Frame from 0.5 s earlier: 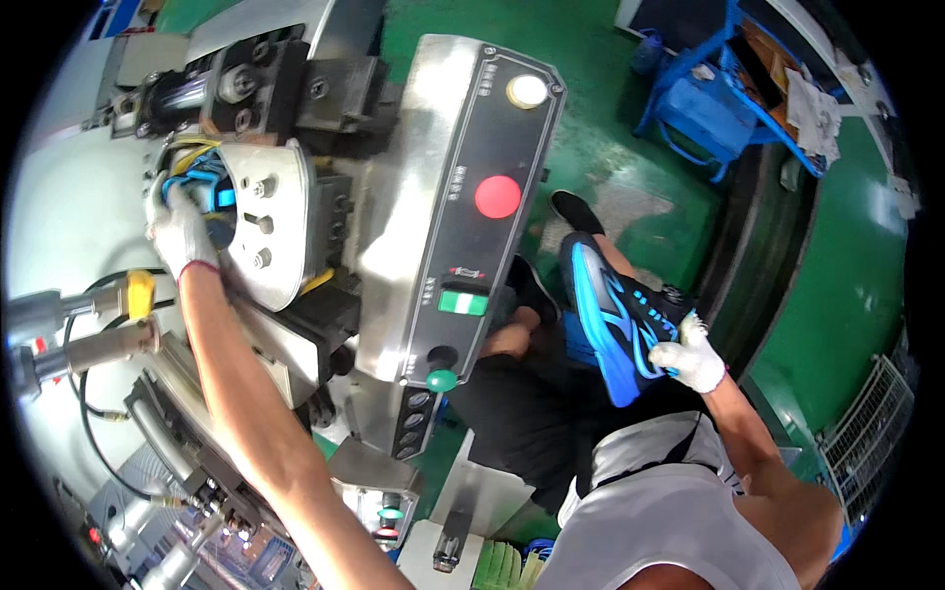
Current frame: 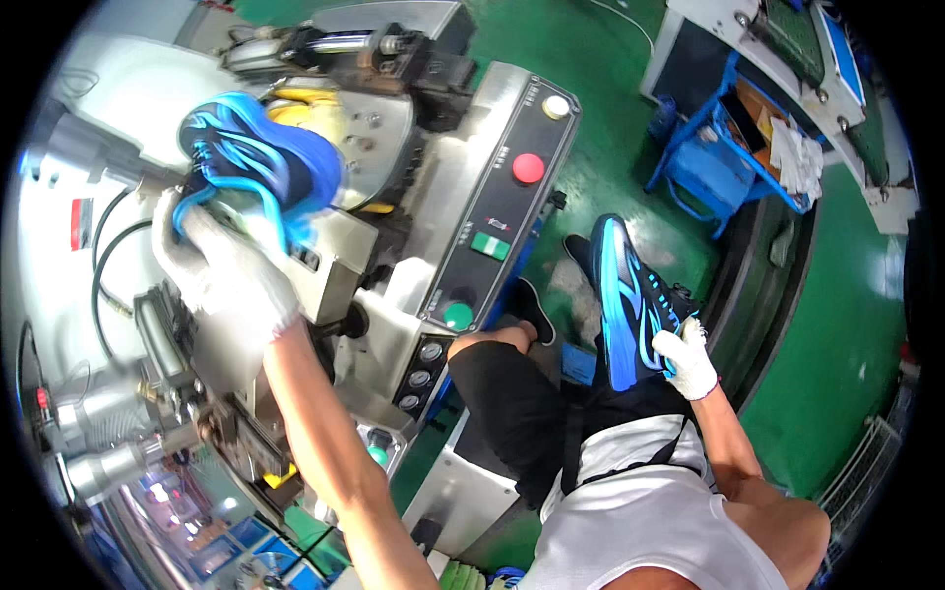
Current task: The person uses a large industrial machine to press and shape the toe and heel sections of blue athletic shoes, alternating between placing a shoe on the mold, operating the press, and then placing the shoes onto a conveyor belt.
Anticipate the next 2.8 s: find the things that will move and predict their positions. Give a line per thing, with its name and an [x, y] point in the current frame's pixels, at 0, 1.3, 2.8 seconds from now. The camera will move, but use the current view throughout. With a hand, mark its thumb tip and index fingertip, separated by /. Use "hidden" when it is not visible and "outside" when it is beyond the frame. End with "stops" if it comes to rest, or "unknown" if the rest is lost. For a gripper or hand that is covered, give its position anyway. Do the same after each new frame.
blue and black athletic shoe: [632, 302] [294, 135] [115, 279]
blue and black athletic shoe: [258, 155] [494, 419] [794, 308]
left hand: [188, 219]/[175, 202] [512, 469]/[516, 457] [776, 437]/[819, 415]
right hand: [651, 336]/[668, 335] [281, 130]/[297, 89] [740, 408]/[771, 341]

